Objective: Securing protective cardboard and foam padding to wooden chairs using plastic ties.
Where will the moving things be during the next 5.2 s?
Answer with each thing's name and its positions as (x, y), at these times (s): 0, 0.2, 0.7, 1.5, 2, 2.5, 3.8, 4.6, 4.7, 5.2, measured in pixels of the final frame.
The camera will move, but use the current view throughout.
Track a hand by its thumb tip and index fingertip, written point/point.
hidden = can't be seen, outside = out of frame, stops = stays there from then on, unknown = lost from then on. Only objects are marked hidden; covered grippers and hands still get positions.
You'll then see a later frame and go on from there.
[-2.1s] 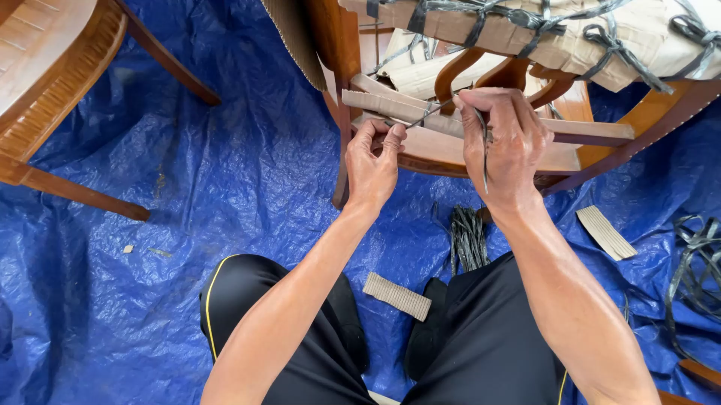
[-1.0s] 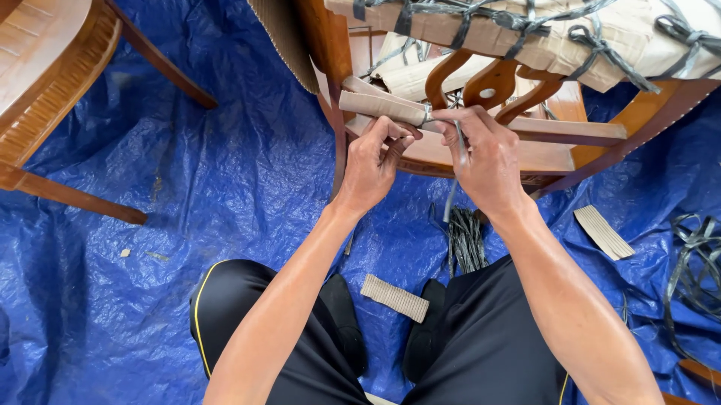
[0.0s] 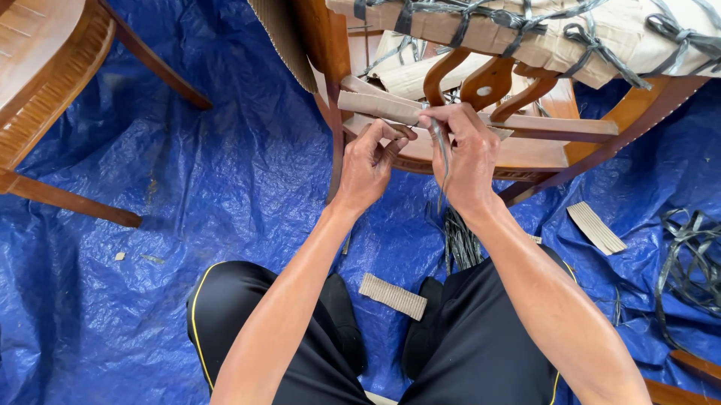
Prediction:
thin dark plastic tie: (428, 120) (427, 118) (414, 123) (401, 113) (404, 117) (410, 110) (420, 121) (421, 111) (422, 109) (418, 116)
left hand: (403, 139)/(401, 138) (403, 139)/(405, 134) (423, 142)/(420, 140) (410, 141)/(404, 116) (403, 131)/(396, 122) (404, 157)/(404, 154) (410, 131)/(415, 117) (420, 108)/(412, 107) (419, 106)/(410, 107) (388, 91)/(383, 86)
right hand: (431, 121)/(429, 114) (431, 113)/(430, 112) (425, 115)/(427, 111) (429, 111)/(431, 112) (429, 111)/(432, 113) (428, 112)/(432, 115) (424, 130)/(417, 121) (424, 118)/(433, 116) (425, 117)/(434, 115) (442, 137)/(457, 125)

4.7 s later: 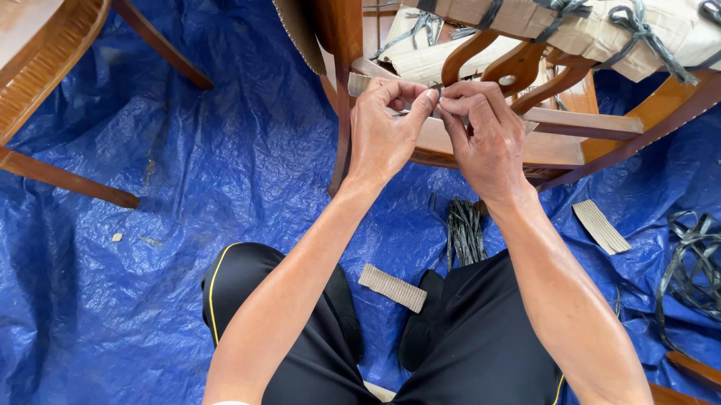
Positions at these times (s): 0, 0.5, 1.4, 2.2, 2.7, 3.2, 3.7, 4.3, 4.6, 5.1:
long corrugated cardboard strip: (436, 98) (436, 98) (445, 106) stops
thin dark plastic tie: (437, 99) (432, 106) (436, 106) (430, 117) (436, 114) (439, 98) stops
dark plastic tie: hidden hidden hidden hidden hidden hidden (410, 136) (378, 177) (382, 192) (396, 159)
left hand: (433, 95)/(424, 96) (402, 78)/(396, 73) (387, 84)/(363, 94) (430, 86)/(432, 87) (426, 62)/(423, 79) (383, 118)/(387, 125) (401, 136)/(398, 132) (357, 155)/(357, 161) (381, 186)/(374, 187) (390, 97)/(389, 111)
right hand: (440, 107)/(450, 105) (456, 129)/(473, 117) (476, 149)/(498, 131) (451, 143)/(461, 139) (451, 148)/(461, 148) (508, 122)/(526, 129) (544, 129)/(551, 146) (495, 164)/(498, 156) (385, 197)/(383, 182) (405, 172)/(401, 183)

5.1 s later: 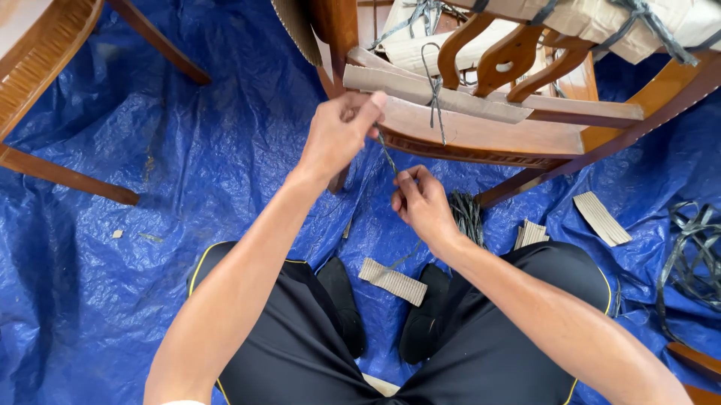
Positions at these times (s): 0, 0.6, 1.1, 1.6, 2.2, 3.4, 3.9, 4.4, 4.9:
long corrugated cardboard strip: (437, 94) (440, 95) (445, 96) (439, 96) (435, 100) (431, 104) (435, 108) (437, 100) (469, 109)
dark plastic tie: (390, 161) (421, 108) (446, 122) (444, 109) (396, 139) (400, 75) (404, 72) (395, 69) (398, 74)
left hand: (383, 97)/(382, 111) (382, 66)/(387, 92) (377, 66)/(379, 93) (398, 77)/(388, 80) (397, 78)/(387, 72) (393, 70)/(387, 53) (411, 71)/(401, 63) (405, 75)/(395, 66) (397, 82)/(396, 71)
right hand: (400, 173)/(396, 185) (473, 118)/(450, 126) (522, 100)/(491, 114) (507, 96)/(485, 113) (397, 164)/(375, 169) (407, 84)/(387, 81) (404, 89)/(390, 112) (407, 90)/(386, 101) (417, 76)/(400, 95)

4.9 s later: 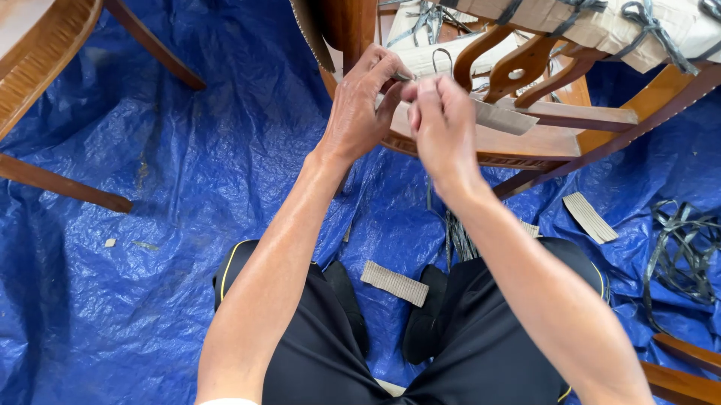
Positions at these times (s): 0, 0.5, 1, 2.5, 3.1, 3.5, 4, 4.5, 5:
long corrugated cardboard strip: (475, 111) (375, 69) (440, 103) (444, 100) (394, 81) (395, 80) (389, 80) (396, 75) (396, 75)
dark plastic tie: (406, 79) (405, 86) (407, 93) (404, 95) (403, 103) (403, 106) (399, 112) (412, 86) (416, 94)
left hand: (403, 86)/(404, 76) (397, 100)/(401, 88) (397, 102)/(408, 69) (395, 102)/(387, 108) (402, 119)/(392, 127) (407, 119)/(399, 125) (392, 128)/(390, 142) (410, 94)/(406, 97) (397, 107)/(394, 99)
right hand: (424, 81)/(407, 99) outside/(405, 15) (424, 124)/(392, 135) (386, 161)/(382, 142) (430, 109)/(416, 89) (413, 108)/(407, 89) (413, 101)/(408, 90) (406, 116)/(406, 100) (408, 100)/(406, 97)

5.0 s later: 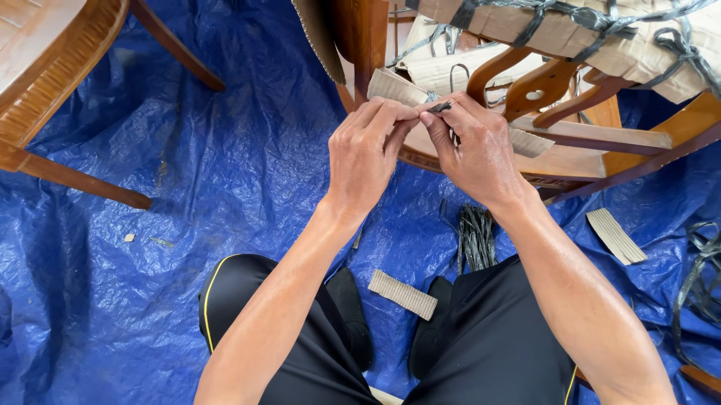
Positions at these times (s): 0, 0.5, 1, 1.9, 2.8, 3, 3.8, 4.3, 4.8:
dark plastic tie: (435, 108) (428, 118) (431, 128) (431, 129) (428, 105) (427, 101) (432, 103) (428, 107) (421, 105)
left hand: (413, 120)/(410, 112) (407, 119)/(400, 116) (424, 125)/(422, 110) (424, 123)/(417, 119) (405, 109)/(408, 118) (401, 112)/(404, 118) (414, 116)/(409, 123) (416, 118)/(414, 123) (420, 128)/(415, 126)
right hand: (426, 114)/(424, 110) (434, 114)/(421, 102) (435, 124)/(427, 116) (439, 134)/(433, 121) (439, 117)/(446, 110) (447, 105)/(455, 99) (453, 93)/(464, 92) (436, 113)/(437, 98) (424, 116)/(426, 103)

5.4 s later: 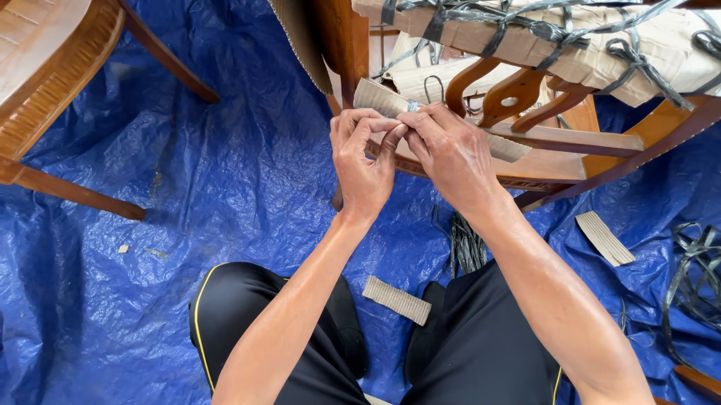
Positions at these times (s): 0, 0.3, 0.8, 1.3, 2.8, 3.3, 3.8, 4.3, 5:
dark plastic tie: (411, 110) (412, 112) (411, 126) (410, 130) (416, 109) (409, 113) (411, 111) (407, 115) (399, 110)
left hand: (403, 128)/(395, 125) (399, 123)/(395, 113) (394, 154)/(395, 147) (404, 139)/(406, 123) (408, 115)/(408, 118) (393, 121)/(386, 122) (401, 131)/(402, 137) (402, 135)/(397, 138) (397, 136)/(388, 140)
right hand: (410, 136)/(403, 115) (408, 130)/(405, 117) (411, 127)/(416, 125) (412, 131)/(414, 129) (433, 126)/(432, 110) (428, 112)/(440, 112) (421, 114)/(428, 95) (416, 117)/(414, 99) (409, 111)/(414, 106)

